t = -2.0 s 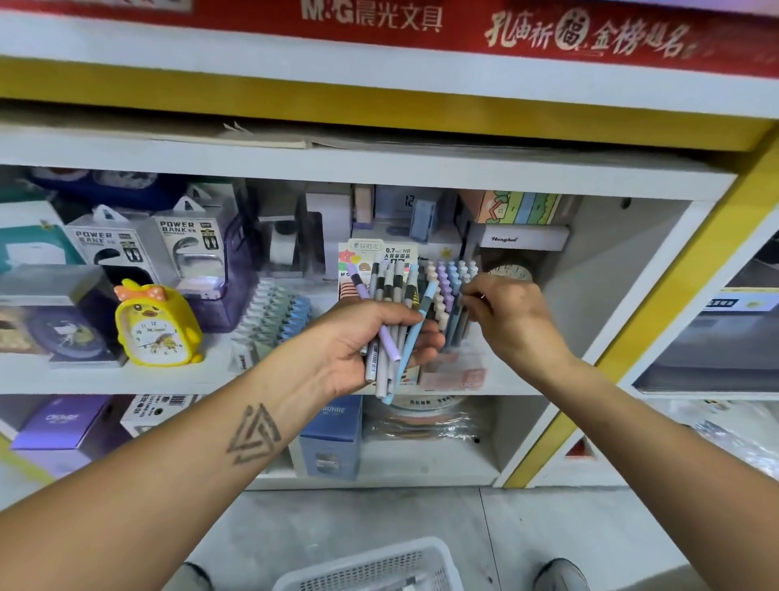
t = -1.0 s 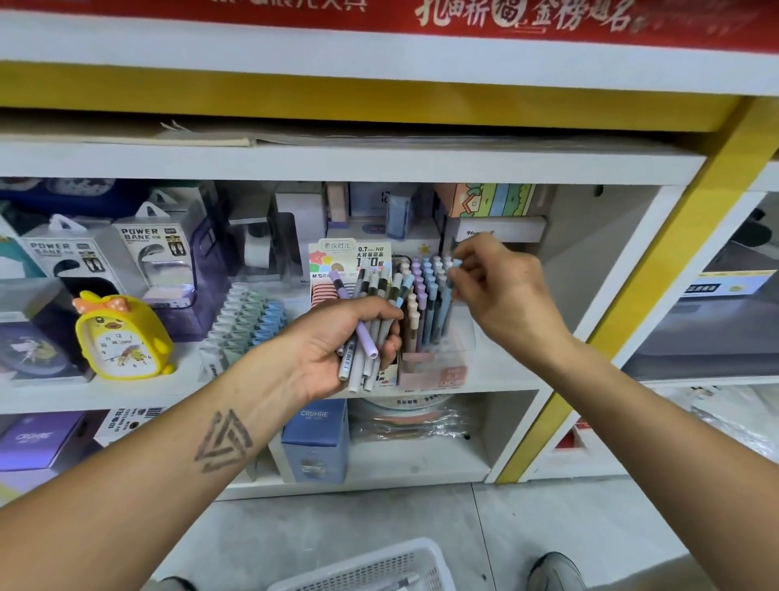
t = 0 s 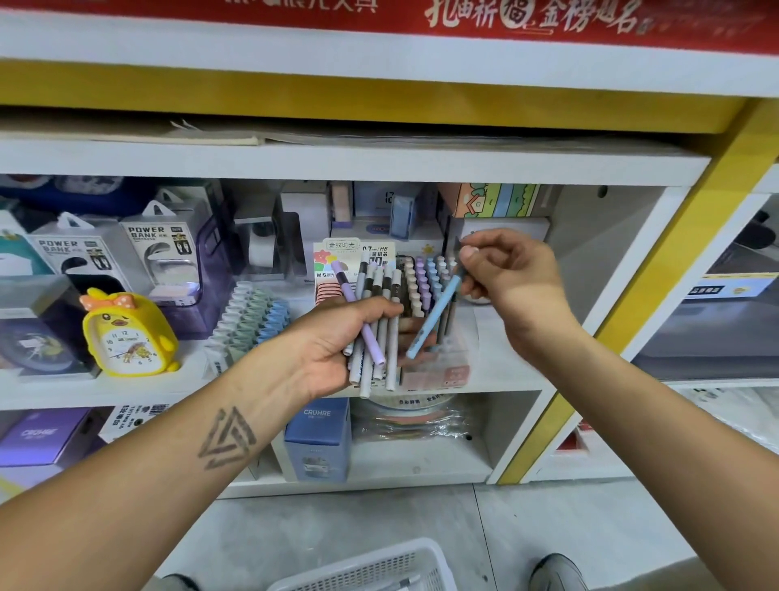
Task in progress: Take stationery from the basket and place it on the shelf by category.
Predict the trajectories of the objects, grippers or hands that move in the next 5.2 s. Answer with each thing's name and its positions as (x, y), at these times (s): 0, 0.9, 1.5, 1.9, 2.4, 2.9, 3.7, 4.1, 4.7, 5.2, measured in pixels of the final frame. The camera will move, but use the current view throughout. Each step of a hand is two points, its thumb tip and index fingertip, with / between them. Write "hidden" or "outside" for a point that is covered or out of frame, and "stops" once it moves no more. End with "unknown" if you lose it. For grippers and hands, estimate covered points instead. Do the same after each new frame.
bunch of pastel pens: (375, 327) (385, 332) (379, 337) (389, 339) (393, 340) (400, 334) (393, 336) (399, 336) (397, 344) (389, 340)
grey pen: hidden (408, 328) (470, 301) (471, 300) (449, 324) hidden hidden hidden hidden hidden
grey pen: hidden hidden hidden hidden hidden (417, 352) (452, 320) hidden hidden hidden
grey pen: hidden hidden hidden hidden hidden hidden hidden (411, 340) (471, 301) (472, 315)
purple pen: (362, 317) (365, 323) (366, 322) (373, 322) (375, 325) (384, 327) (374, 326) (379, 329) (374, 328) (368, 330)
left hand: (404, 318)/(416, 320) (419, 334)/(423, 333) (418, 336)/(421, 335) (416, 337)/(427, 331) (426, 336)/(430, 332) (435, 340)/(446, 341) (422, 340)/(432, 336) (432, 348)/(441, 346) (421, 337)/(439, 341) (417, 347)/(424, 338)
right hand: (468, 255)/(470, 250) (428, 278)/(431, 275) (498, 251)/(495, 243) (499, 249)/(495, 238) (459, 299)/(453, 284) (441, 283)/(440, 281) (461, 298)/(463, 290) (434, 290)/(436, 298) (511, 240)/(509, 239) (486, 266)/(481, 265)

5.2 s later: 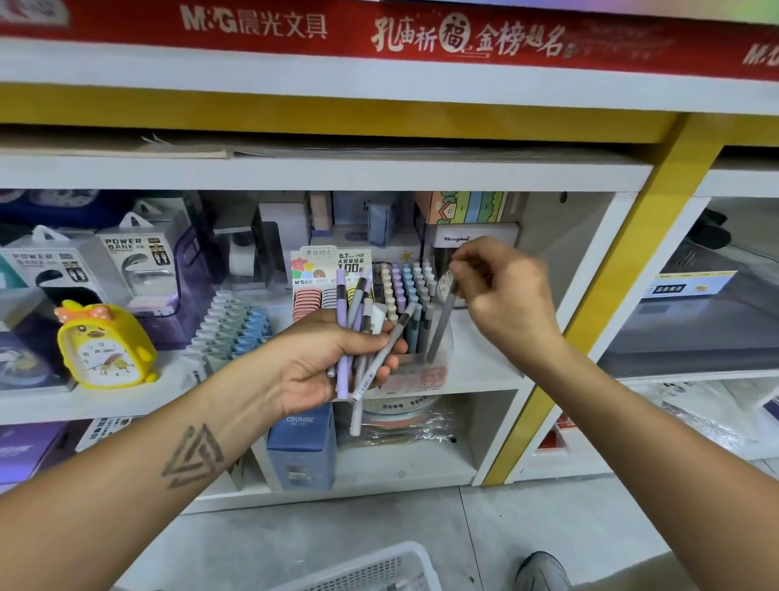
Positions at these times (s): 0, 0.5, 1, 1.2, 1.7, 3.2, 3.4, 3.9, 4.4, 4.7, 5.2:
bunch of pastel pens: (363, 344) (365, 345) (365, 341) (377, 341) (372, 356) (369, 342) (376, 340) (382, 340) (362, 335) stops
grey pen: hidden (357, 312) (362, 311) (378, 315) (452, 295) hidden hidden hidden hidden hidden hidden
grey pen: (360, 378) (362, 381) (364, 380) (370, 390) (368, 396) (370, 379) (376, 378) (391, 336) (465, 281) (440, 310) (435, 328)
grey pen: (385, 351) (385, 354) (390, 349) (399, 364) (388, 380) (394, 351) (395, 356) (406, 359) (386, 352) (381, 346) (382, 344)
purple pen: hidden hidden hidden (385, 317) (377, 337) (370, 319) (376, 317) (382, 324) (365, 316) (356, 313) (359, 311)
purple pen: (342, 334) (344, 336) (345, 337) (357, 342) (354, 350) (351, 333) (356, 333) (363, 338) (344, 333) (338, 328) (340, 328)
white eraser: (376, 323) (376, 323) (383, 321) (400, 329) (394, 341) (389, 318) (396, 319) (404, 329) (378, 323) (371, 318) (372, 319)
left hand: (389, 349)/(397, 340) (391, 352)/(400, 339) (393, 353)/(405, 341) (405, 365)/(421, 354) (399, 373)/(412, 366) (399, 353)/(413, 342) (403, 350)/(416, 341) (408, 358)/(420, 350) (390, 351)/(400, 339) (385, 344)/(395, 333) (387, 343)/(399, 332)
right hand: (455, 270)/(450, 269) (447, 275)/(443, 273) (437, 292)/(426, 298) (422, 277)/(412, 278) (488, 238)/(476, 240) (422, 273)/(417, 289) (411, 279)/(417, 306) (407, 281)/(411, 297) (486, 240)/(484, 231) (446, 285)/(444, 274) (439, 301)/(442, 304)

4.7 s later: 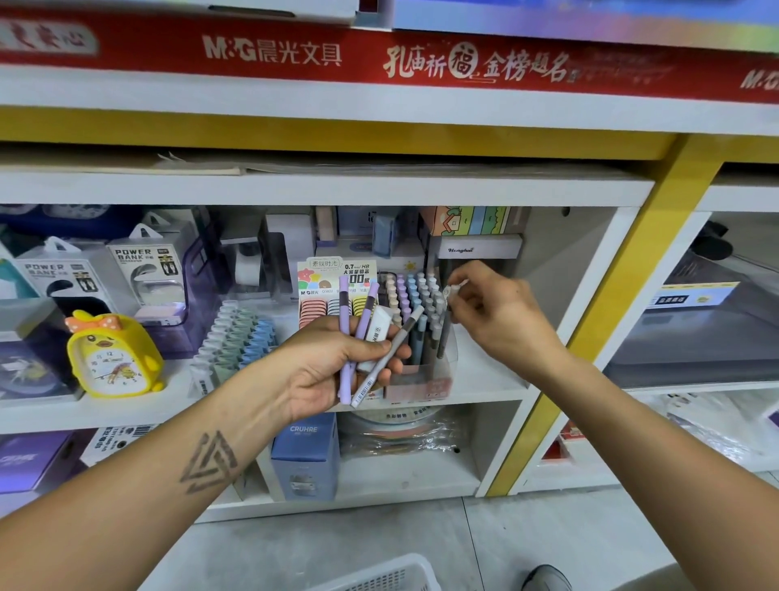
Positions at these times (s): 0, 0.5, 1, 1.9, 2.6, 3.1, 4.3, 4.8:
grey pen: (446, 322) (440, 339) hidden hidden hidden hidden hidden hidden
grey pen: (387, 357) (388, 356) (404, 352) (439, 348) hidden hidden hidden hidden
purple pen: (363, 324) (365, 323) (375, 325) (369, 330) (395, 313) (407, 331) hidden hidden
purple pen: (344, 339) (347, 339) (354, 341) (349, 338) (348, 347) (312, 335) (396, 322) (410, 340)
white eraser: (377, 329) (379, 330) (387, 336) (384, 335) (388, 349) (346, 334) (363, 362) (345, 324)
left hand: (392, 356)/(400, 344) (394, 354)/(405, 343) (401, 357)/(417, 350) (391, 344)/(407, 338) (391, 368)/(405, 362) (354, 349)/(367, 344) (402, 345)/(398, 360) (345, 318)/(379, 334)
right hand: (451, 297)/(449, 286) (444, 312)/(447, 315) (431, 299)/(424, 293) (443, 316)/(445, 321) (427, 261)/(422, 256) (410, 298)/(406, 292) (421, 259)/(416, 251) (409, 321)/(417, 312)

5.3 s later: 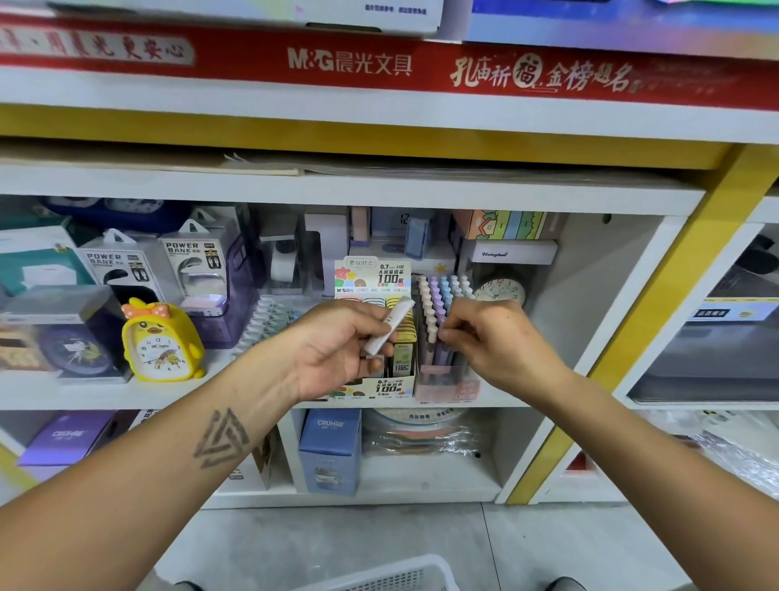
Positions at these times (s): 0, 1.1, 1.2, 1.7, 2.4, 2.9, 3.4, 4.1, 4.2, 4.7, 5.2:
white eraser: (388, 327) (319, 320) (318, 324) (310, 339) hidden hidden hidden hidden hidden hidden hidden
left hand: (389, 336)/(402, 323) (266, 357)/(298, 321) (267, 364)/(301, 329) (262, 371)/(302, 335) (314, 479)/(332, 474) outside outside outside outside outside outside
right hand: (443, 330)/(447, 334) (332, 300)/(323, 292) (328, 306)/(320, 300) (315, 329)/(306, 328) (368, 465)/(346, 471) outside outside outside outside outside outside

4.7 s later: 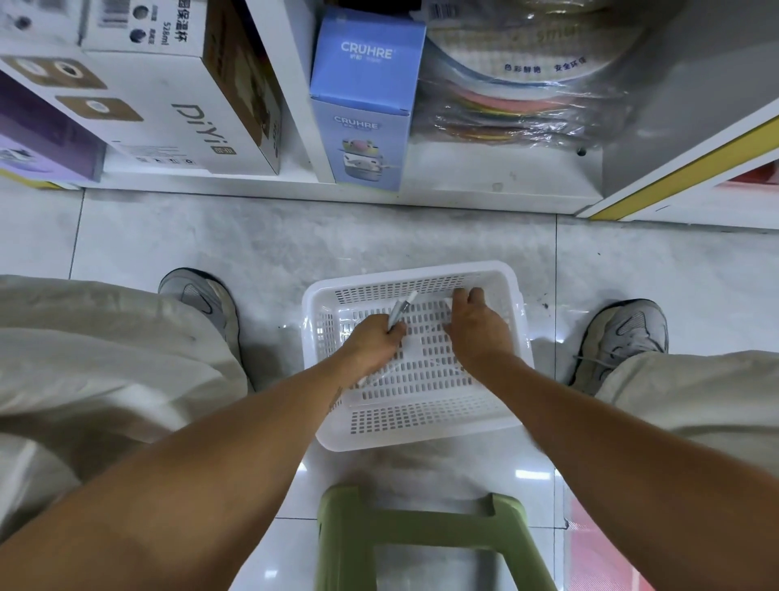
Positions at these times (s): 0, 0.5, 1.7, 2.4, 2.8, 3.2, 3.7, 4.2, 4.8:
white eraser: (435, 330) (410, 341) (515, 149) hidden hidden outside hidden hidden hidden
white eraser: hidden hidden (462, 79) hidden hidden hidden hidden hidden outside
grey pen: (396, 317) (401, 328) (457, 35) hidden hidden hidden hidden hidden hidden
grey pen: (389, 323) (396, 332) (432, 34) hidden hidden hidden hidden hidden hidden
left hand: (403, 324)/(399, 343) (416, 360)/(407, 354) (460, 175)/(452, 161) unknown
right hand: (457, 330)/(459, 297) (432, 350)/(426, 337) (542, 162)/(525, 122) unknown

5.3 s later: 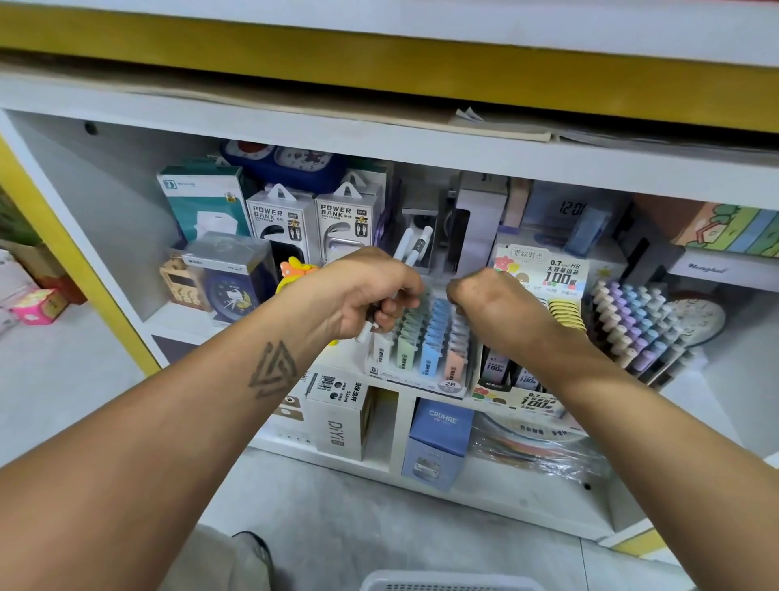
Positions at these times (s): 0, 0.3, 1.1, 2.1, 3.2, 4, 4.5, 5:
grey pen: (414, 253) (425, 272) (746, 345) (702, 392) hidden hidden hidden hidden
grey pen: (400, 253) (405, 287) (592, 323) (645, 327) (675, 388) hidden hidden hidden
left hand: (413, 294)/(420, 293) (434, 299)/(452, 303) (625, 308)/(637, 338) (664, 329)/(648, 319) (616, 406)/(645, 329) (570, 339)/(594, 292) (544, 330)/(538, 287) (447, 342)/(439, 300)
right hand: (483, 307)/(467, 311) (478, 293)/(453, 283) outside (711, 351)/(695, 337) (683, 359)/(694, 356) (656, 335)/(648, 306) (590, 322)/(600, 286) (487, 326)/(512, 284)

